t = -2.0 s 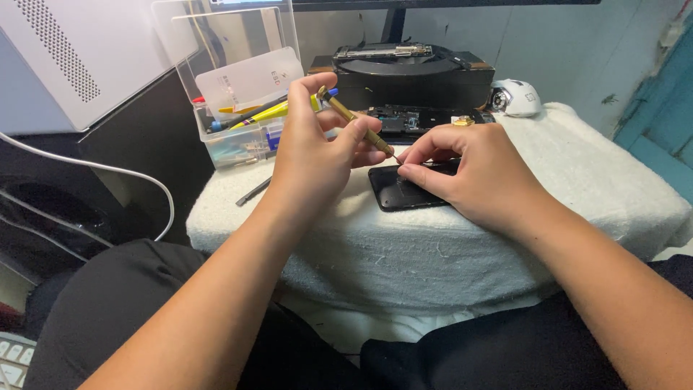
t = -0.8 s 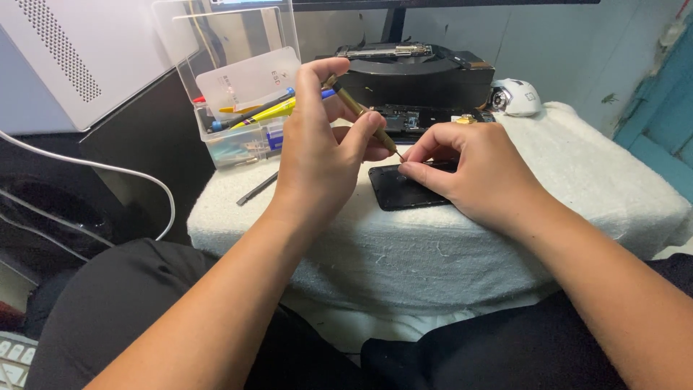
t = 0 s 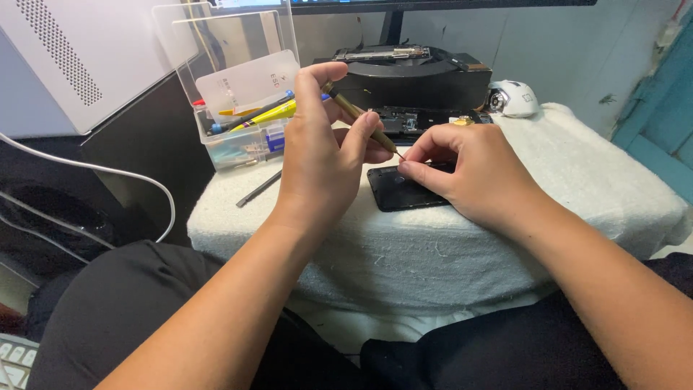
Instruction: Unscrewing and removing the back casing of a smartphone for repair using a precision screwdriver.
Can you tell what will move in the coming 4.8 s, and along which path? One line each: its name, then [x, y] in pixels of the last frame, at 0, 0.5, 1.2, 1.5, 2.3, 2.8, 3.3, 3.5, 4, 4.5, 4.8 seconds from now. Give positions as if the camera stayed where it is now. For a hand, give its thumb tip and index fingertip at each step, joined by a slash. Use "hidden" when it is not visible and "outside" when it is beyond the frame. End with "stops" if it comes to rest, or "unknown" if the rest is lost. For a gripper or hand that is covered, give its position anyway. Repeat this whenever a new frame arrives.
brass precision screwdriver: [363, 119] [367, 120] [371, 123] [376, 125] [383, 123] [384, 122] [382, 119] [347, 105] [299, 97] [293, 101] [308, 113]
left hand: [371, 117]/[347, 78] [376, 119]/[357, 75] [380, 116]/[371, 73] [386, 122]/[380, 77] [387, 135]/[394, 72] [383, 133]/[395, 72] [392, 140]/[388, 68] [360, 110]/[331, 53] [305, 86]/[293, 86] [294, 96]/[286, 89] [315, 108]/[304, 106]
right hand: [402, 166]/[408, 173] [400, 170]/[406, 169] [399, 199]/[394, 167] [399, 199]/[394, 168] [398, 199]/[392, 168] [398, 198]/[394, 167] [398, 200]/[393, 167] [405, 200]/[399, 167] [414, 204]/[410, 174] [407, 209]/[401, 178] [406, 208]/[400, 179]

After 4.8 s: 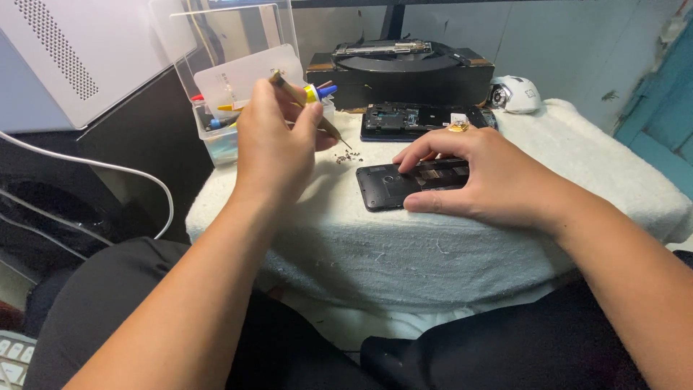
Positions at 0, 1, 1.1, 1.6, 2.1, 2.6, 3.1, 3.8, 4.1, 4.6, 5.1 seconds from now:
brass precision screwdriver: [309, 108] [325, 110] [318, 108] [330, 116] [331, 119] [327, 124] [332, 127] [343, 134] [343, 133] [346, 125] [376, 117]
black smartphone: [428, 183] [426, 183] [426, 183] [427, 182] [426, 181] [426, 183] [426, 183] [415, 191] stops
left hand: [316, 104]/[304, 101] [328, 98]/[319, 102] [323, 96]/[311, 100] [336, 111]/[324, 110] [331, 107]/[308, 104] [330, 114]/[299, 93] [334, 115]/[302, 98] [345, 120]/[313, 100] [346, 121]/[316, 100] [352, 112]/[323, 86] [383, 120]/[376, 62]
right hand: [407, 206]/[402, 176] [406, 206]/[399, 177] [406, 206]/[399, 177] [407, 206]/[401, 178] [390, 185]/[392, 159] [410, 208]/[402, 169] [419, 210]/[411, 162] [404, 216]/[405, 180] stops

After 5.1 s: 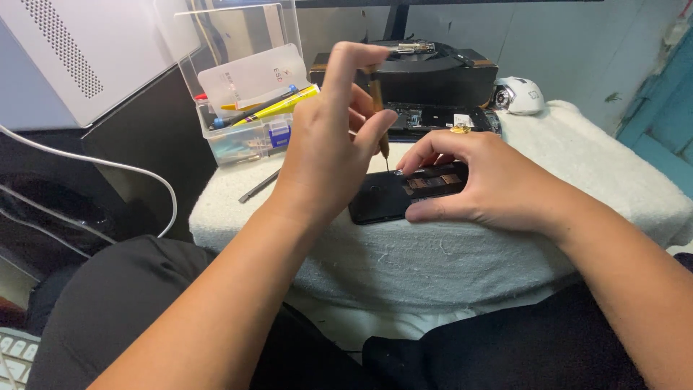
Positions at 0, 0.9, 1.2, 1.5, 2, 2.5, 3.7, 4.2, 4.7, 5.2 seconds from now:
brass precision screwdriver: [380, 117] [385, 112] [384, 113] [384, 113] [383, 114] [382, 113] [332, 122] [364, 123] [369, 128] [369, 127]
left hand: [387, 120]/[382, 61] [385, 120]/[392, 55] [385, 122]/[393, 55] [384, 121]/[388, 53] [386, 120]/[390, 56] [390, 125]/[381, 54] [337, 119]/[315, 88] [366, 112]/[341, 94] [376, 114]/[348, 97] [375, 114]/[349, 95]
right hand: [408, 218]/[405, 180] [410, 218]/[402, 181] [409, 217]/[401, 183] [410, 216]/[401, 182] [410, 218]/[402, 183] [409, 216]/[401, 182] [407, 210]/[401, 180] [414, 175]/[412, 161] [414, 168]/[420, 171] [415, 169]/[421, 175]

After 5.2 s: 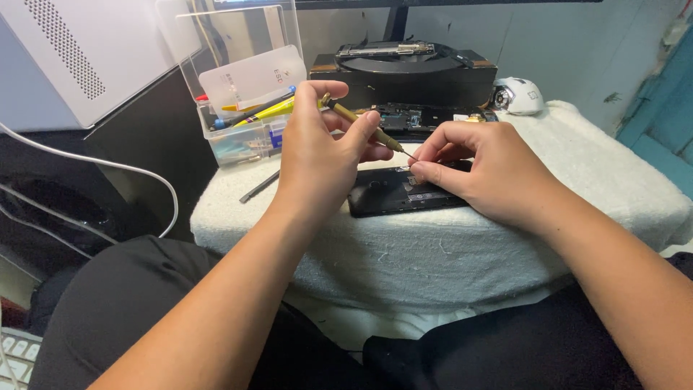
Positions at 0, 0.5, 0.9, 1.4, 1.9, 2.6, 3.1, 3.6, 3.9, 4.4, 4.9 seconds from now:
brass precision screwdriver: [368, 128] [346, 107] [388, 126] [398, 127] [413, 125] [411, 126] [412, 127] [412, 128] [411, 127] [380, 105] [301, 87]
black smartphone: [419, 188] [417, 187] [419, 180] [421, 180] [420, 179] [420, 179] [420, 180] [420, 180] [419, 179] [421, 180] [487, 204]
left hand: [374, 114]/[348, 96] [354, 93]/[323, 60] [397, 110]/[387, 71] [407, 119]/[407, 71] [416, 137]/[436, 64] [415, 134]/[433, 60] [410, 134]/[430, 63] [419, 136]/[433, 66] [418, 135]/[433, 68] [394, 115]/[372, 36] [306, 78]/[265, 33]
right hand: [414, 169]/[420, 175] [419, 208]/[403, 168] [419, 201]/[409, 164] [416, 201]/[410, 167] [416, 201]/[412, 166] [414, 199]/[411, 168] [415, 199]/[409, 168] [415, 199]/[410, 169] [414, 200]/[411, 170] [413, 202]/[402, 167] [433, 191]/[454, 184]

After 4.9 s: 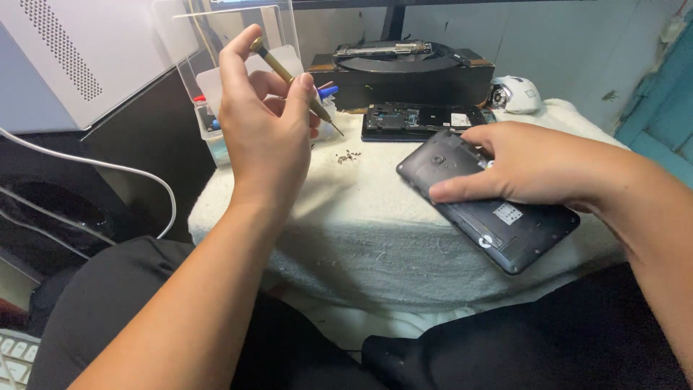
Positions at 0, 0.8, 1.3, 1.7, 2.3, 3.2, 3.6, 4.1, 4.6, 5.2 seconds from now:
brass precision screwdriver: [298, 87] [294, 97] [311, 119] [309, 114] [364, 120] [374, 125] [377, 127] [338, 104] [334, 96] [367, 111]
black smartphone: [485, 203] [457, 195] [459, 196] [443, 190] [429, 184] [429, 184] [429, 184] [427, 182] [434, 173] [431, 184]
left hand: [303, 77]/[262, 33] [298, 88]/[263, 55] [314, 113]/[304, 108] [314, 108]/[303, 100] [361, 112]/[346, 86] [374, 120]/[359, 90] [378, 118]/[358, 88] [342, 93]/[315, 68] [333, 84]/[296, 55] [374, 103]/[355, 62]
right hand: [431, 190]/[452, 183] [478, 163]/[523, 189] [515, 202]/[431, 153] [462, 209]/[434, 149] [419, 165]/[416, 155] [422, 164]/[423, 166] [427, 187]/[422, 151] [456, 207]/[440, 129] [458, 211]/[439, 128] [456, 209]/[434, 157]

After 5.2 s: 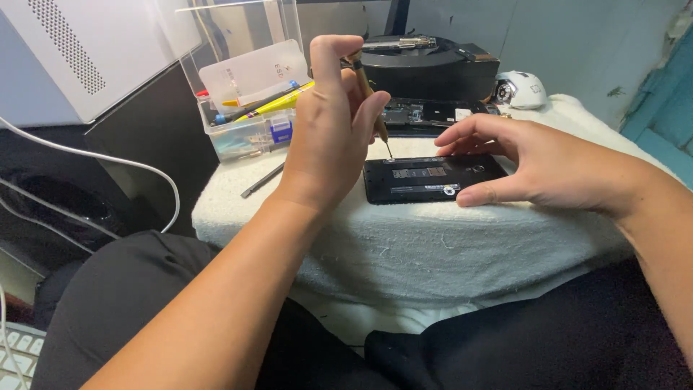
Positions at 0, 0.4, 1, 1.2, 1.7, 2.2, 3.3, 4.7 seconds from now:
brass precision screwdriver: [371, 105] [380, 107] [391, 106] [391, 106] [388, 104] [390, 103] [391, 103] [396, 103]
left hand: [378, 96]/[360, 55] [389, 104]/[374, 55] [388, 116]/[401, 48] [390, 118]/[396, 49] [392, 123]/[394, 50] [397, 122]/[395, 49] [393, 117]/[398, 47] [401, 119]/[411, 44]
right hand: [459, 203]/[437, 151] [447, 199]/[427, 156] [406, 208]/[394, 168] stops

